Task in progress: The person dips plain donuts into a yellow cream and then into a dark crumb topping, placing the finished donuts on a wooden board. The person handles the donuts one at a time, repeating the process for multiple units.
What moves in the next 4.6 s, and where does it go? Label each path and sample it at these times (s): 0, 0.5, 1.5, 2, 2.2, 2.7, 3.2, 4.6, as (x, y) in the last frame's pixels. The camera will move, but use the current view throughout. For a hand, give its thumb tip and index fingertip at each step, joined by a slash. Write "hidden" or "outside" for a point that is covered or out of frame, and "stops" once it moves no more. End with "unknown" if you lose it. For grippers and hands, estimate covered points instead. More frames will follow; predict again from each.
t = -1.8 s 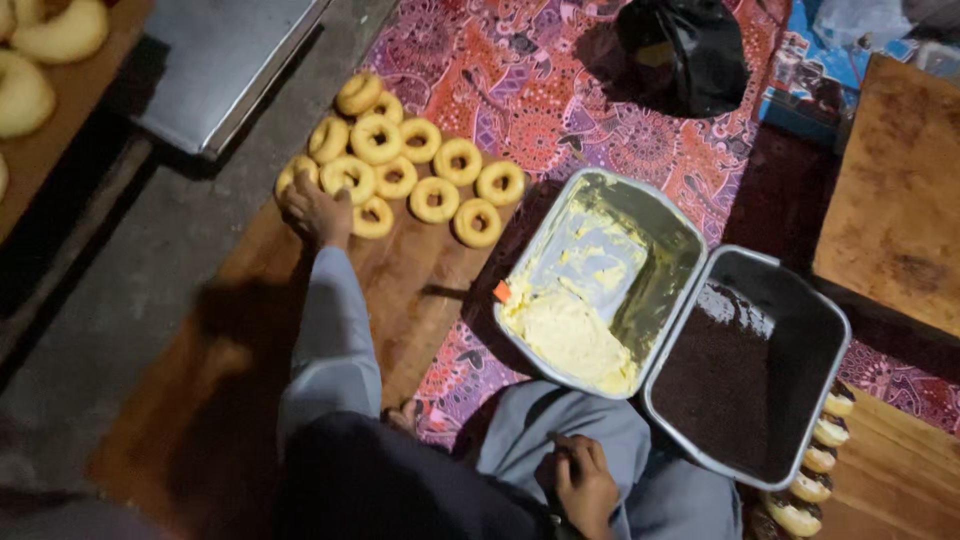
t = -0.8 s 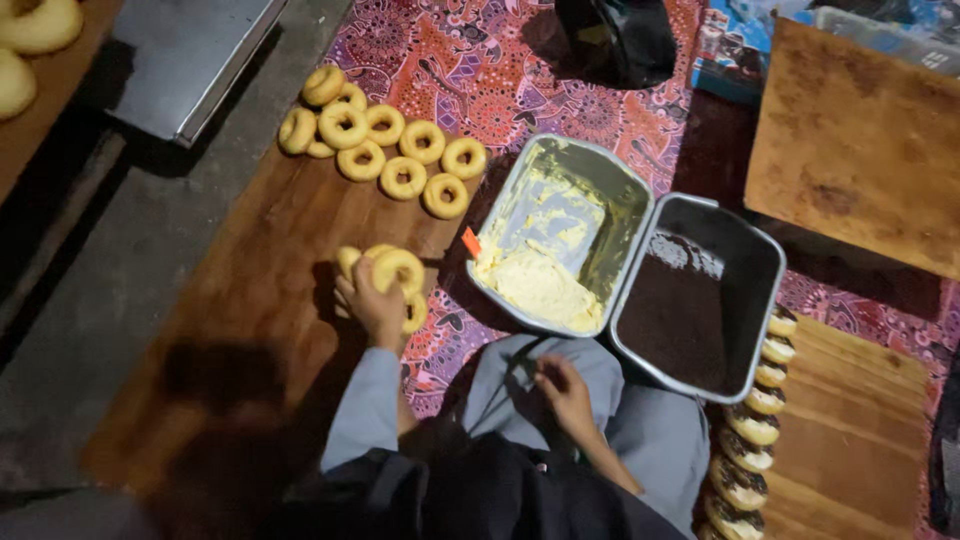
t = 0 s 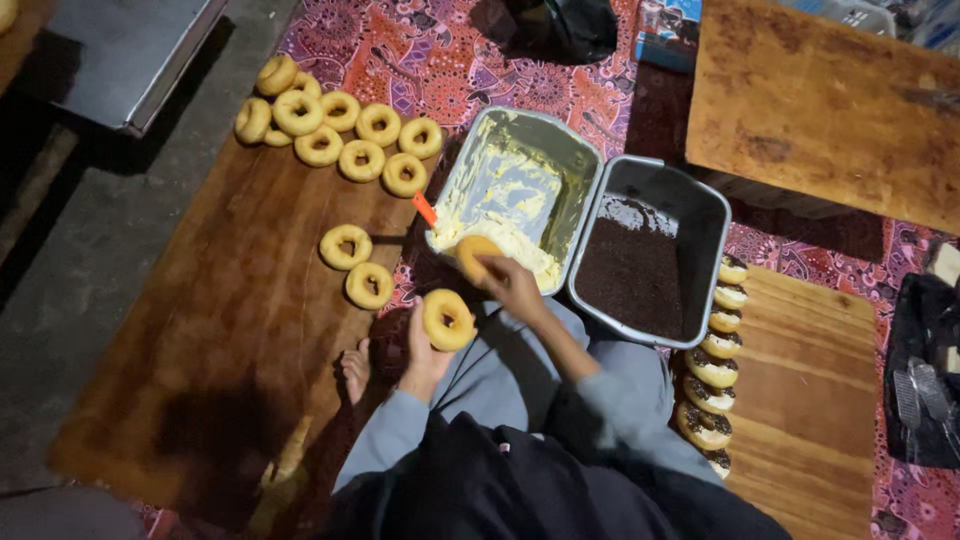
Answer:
ring donut: (478, 258) (490, 245) (546, 327) (647, 357) (596, 343) (615, 287) (735, 387) hidden
ring donut: (447, 320) (441, 301) (513, 328) (584, 350) (574, 334) (554, 343) (551, 344) (636, 284)
left hand: (415, 301)/(446, 299) (404, 291)/(434, 279) (483, 308)/(510, 301) (541, 318)/(570, 318) (538, 310)/(565, 311) (511, 326)/(543, 327) (507, 322)/(536, 324) (547, 332)/(568, 334)
right hand: (481, 285)/(479, 263) (478, 270)/(477, 253) (541, 351)/(550, 322) (613, 382)/(630, 354) (597, 380)/(603, 337) (606, 292)/(614, 283) (772, 410)/(761, 392) (617, 284)/(621, 271)

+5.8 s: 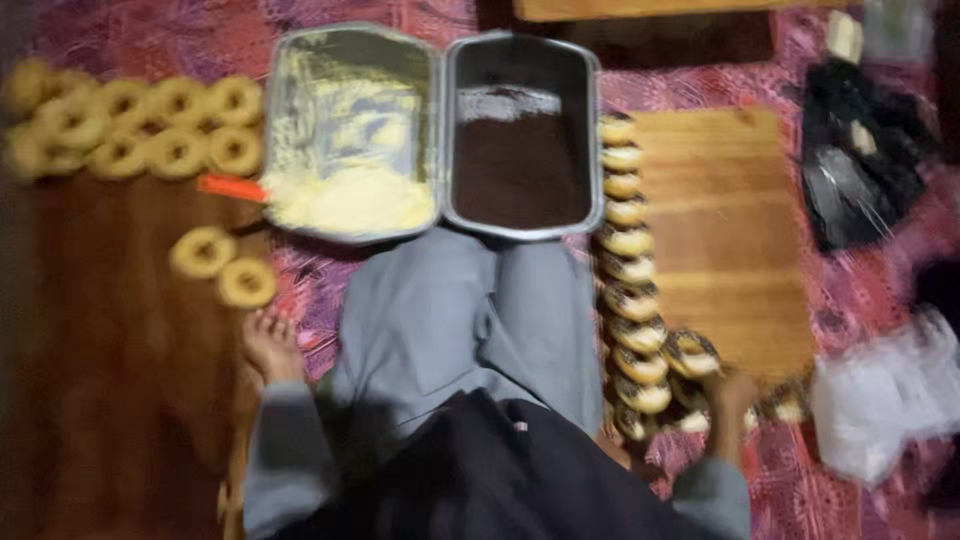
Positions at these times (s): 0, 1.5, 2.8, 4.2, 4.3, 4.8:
ring donut: (246, 283) (363, 186) (379, 238) (541, 188) (577, 211) (689, 317)
ring donut: (202, 252) (325, 280) (333, 273) (442, 272) (443, 272) (445, 265)
left hand: (243, 303)/(257, 296) (301, 270)/(330, 258) (305, 264)/(337, 244) (408, 268)/(440, 259) (407, 268)/(439, 259) (404, 258)/(434, 246)
right hand: (703, 359)/(724, 364) (362, 216)/(359, 194) (375, 277)/(366, 243) (554, 188)/(544, 175) (604, 211)/(590, 195) (714, 328)/(726, 315)

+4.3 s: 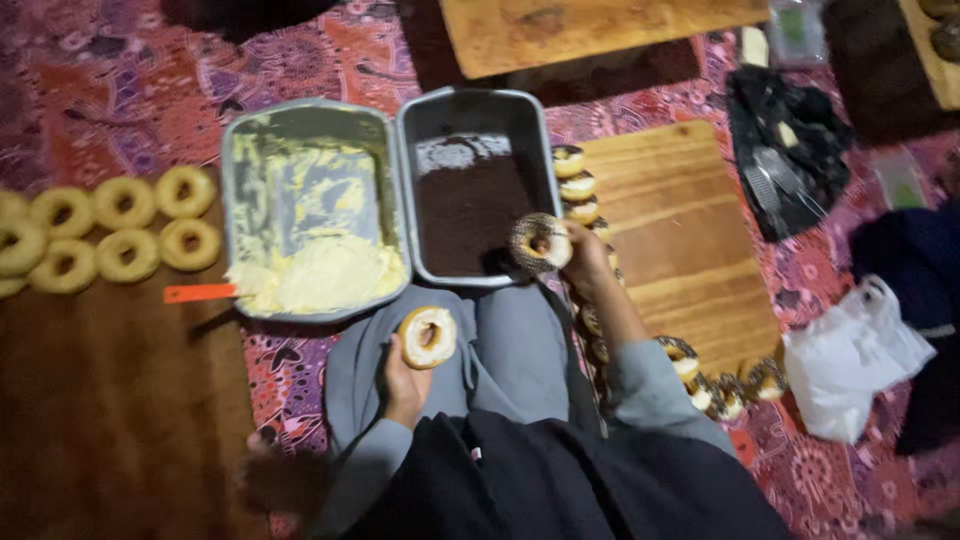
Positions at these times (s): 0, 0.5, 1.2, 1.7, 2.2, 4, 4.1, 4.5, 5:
ring donut: (540, 241) (665, 313) (668, 332) (668, 332) (668, 332) hidden hidden hidden hidden
ring donut: (427, 336) (433, 330) (480, 228) (508, 240) (686, 293) hidden hidden hidden hidden
ring donut: hidden hidden hidden hidden hidden outside outside (93, 388) (74, 420)
ring donut: outside outside outside outside hidden (25, 242) (34, 269) (165, 395) (129, 445)
ring donut: (12, 245) (12, 245) (12, 245) (12, 245) hidden (37, 280) (51, 317) (172, 446) (162, 485)
ring donut: hidden hidden hidden hidden hidden outside outside (85, 479) (69, 534)
left hand: (389, 336)/(418, 318) (385, 329)/(412, 309) (411, 317)/(430, 313) (401, 322)/(423, 311) (233, 388)/(262, 372) (9, 251)/outside (24, 282)/outside (135, 368)/(104, 358) (125, 209)/(84, 201)
right hand: (565, 237)/(548, 224) (690, 318)/(698, 303) (493, 226)/(487, 213) (526, 229)/(515, 223) (701, 295)/(703, 279) unknown

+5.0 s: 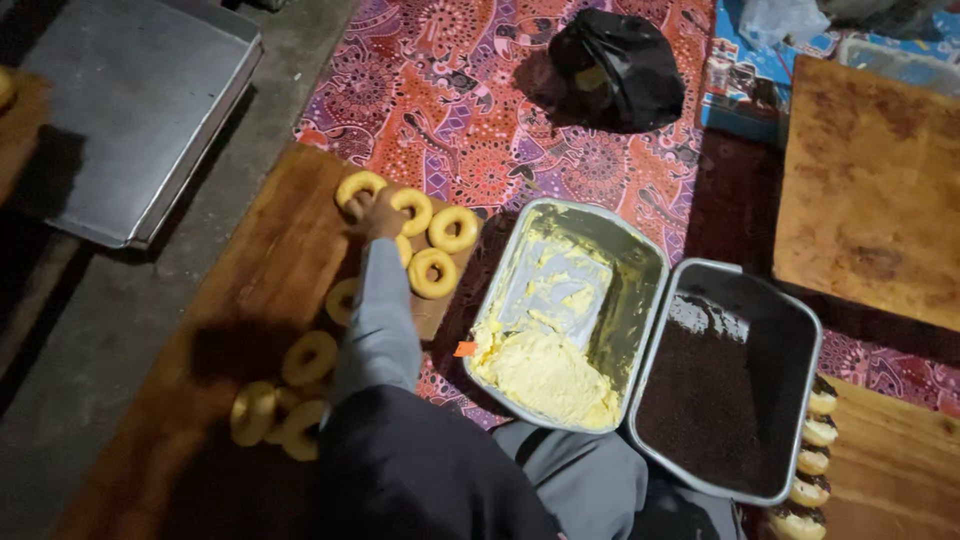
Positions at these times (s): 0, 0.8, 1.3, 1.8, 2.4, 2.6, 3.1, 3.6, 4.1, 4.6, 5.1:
ring donut: (301, 370) (264, 407) stops
ring donut: (362, 193) (536, 499) (507, 474) (482, 473) (479, 421) (478, 427) (469, 412) (473, 414) (446, 457) (481, 455) (466, 436)
ring donut: (408, 210) (521, 446) (516, 476) (495, 482) (485, 418) (484, 424) (474, 410) (478, 414) (453, 463) (478, 446) (545, 512)
ring donut: (396, 247) (374, 357) stops
orange-handled spatula: (466, 348) (466, 348) (466, 348) (509, 299) (619, 348) (588, 334) (580, 347) (607, 417) (544, 398) (508, 380) (463, 358)
left hand: (414, 215)/(391, 194) (523, 498)/(524, 483) (513, 477)/(508, 453) (496, 475)/(488, 439) (490, 415)/(470, 361) (492, 426)/(471, 364) (480, 415)/(470, 357) (483, 415)/(463, 356) (453, 458)/(430, 418) (477, 442)/(447, 416) (430, 424)/(455, 405)
right hand: (758, 496)/(752, 485) (585, 457)/(565, 434) (530, 537)/(524, 489) (469, 334)/(473, 325) (615, 351)/(640, 347) (596, 348)/(607, 339) (581, 348)/(585, 349) (635, 453)/(613, 425) (559, 436)/(546, 414) (430, 345)/(423, 303) (551, 509)/(559, 421)

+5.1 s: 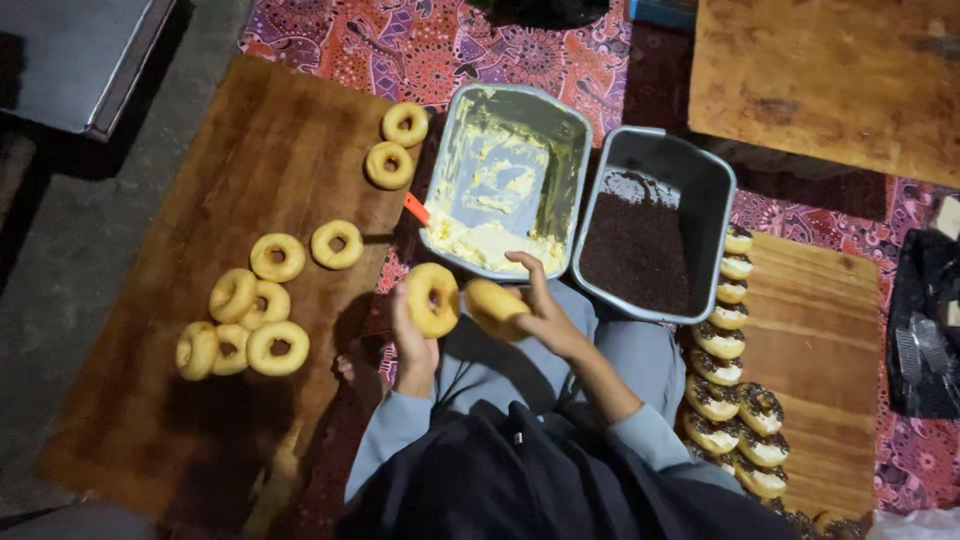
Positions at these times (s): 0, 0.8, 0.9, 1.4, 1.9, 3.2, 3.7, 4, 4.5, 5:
ring donut: (432, 300) (444, 301) (448, 300) (443, 302) (453, 299) (565, 325) (591, 328) (624, 352) (638, 264) (824, 332)
ring donut: (497, 307) (490, 232) (495, 243) (461, 267) (475, 297) (710, 335) (758, 372) (763, 383) stops
left hand: (396, 286)/(419, 272) (404, 295)/(431, 285) (404, 295)/(429, 285) (409, 295)/(432, 281) (422, 290)/(453, 276) (516, 307)/(546, 309) (535, 310)/(567, 315) (590, 316)/(601, 317) (536, 299)/(554, 299) (497, 307)/(519, 303)
right hand: (504, 318)/(507, 250) (483, 255)/(483, 232) (483, 262)/(480, 242) (472, 289)/(463, 268) (489, 332)/(478, 305) (756, 336)/(742, 322) (799, 381)/(805, 378) (631, 337)/(605, 330) (615, 279)/(616, 266) (832, 350)/(834, 341)

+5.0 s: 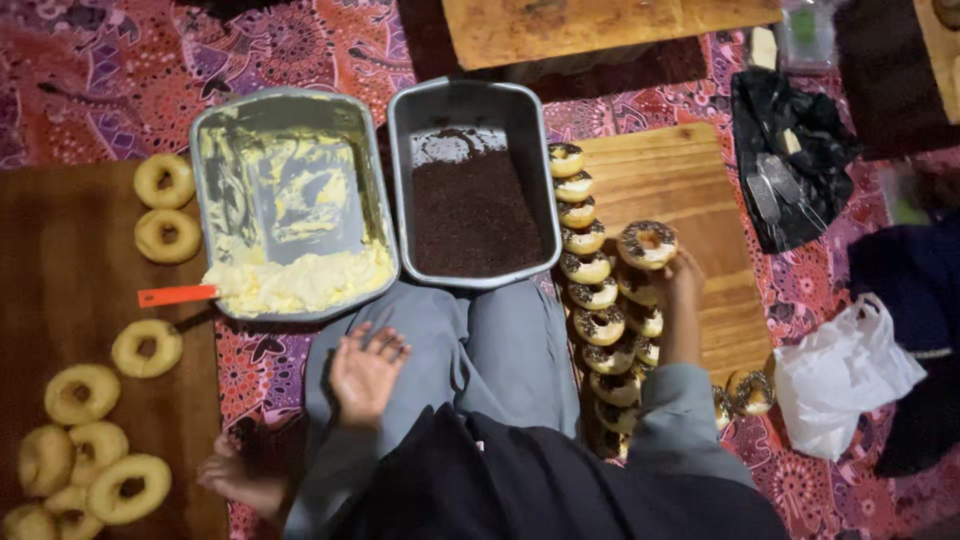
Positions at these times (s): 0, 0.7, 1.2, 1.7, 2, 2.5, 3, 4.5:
ring donut: (646, 243) (616, 266) stops
ring donut: (147, 348) (137, 354) (104, 368) (313, 357) (297, 277) (258, 338) (271, 322) (294, 286)
ring donut: (81, 393) (63, 402) (71, 387) (296, 396) (281, 366) (280, 358) (289, 354) (253, 346)
left hand: (343, 341)/(368, 326) (145, 344)/(104, 353) (102, 371)/(47, 382) (265, 386)/(293, 367) (240, 367)/(269, 349) (256, 362)/(276, 339) (253, 354)/(278, 327) (244, 377)/(241, 335)
right hand: (670, 247)/(672, 237) (595, 281)/(597, 268) (575, 296)/(578, 286) (331, 390)/(333, 349) (303, 313)/(295, 295) (287, 347)/(271, 325) (292, 356)/(281, 336) (301, 317)/(287, 289)

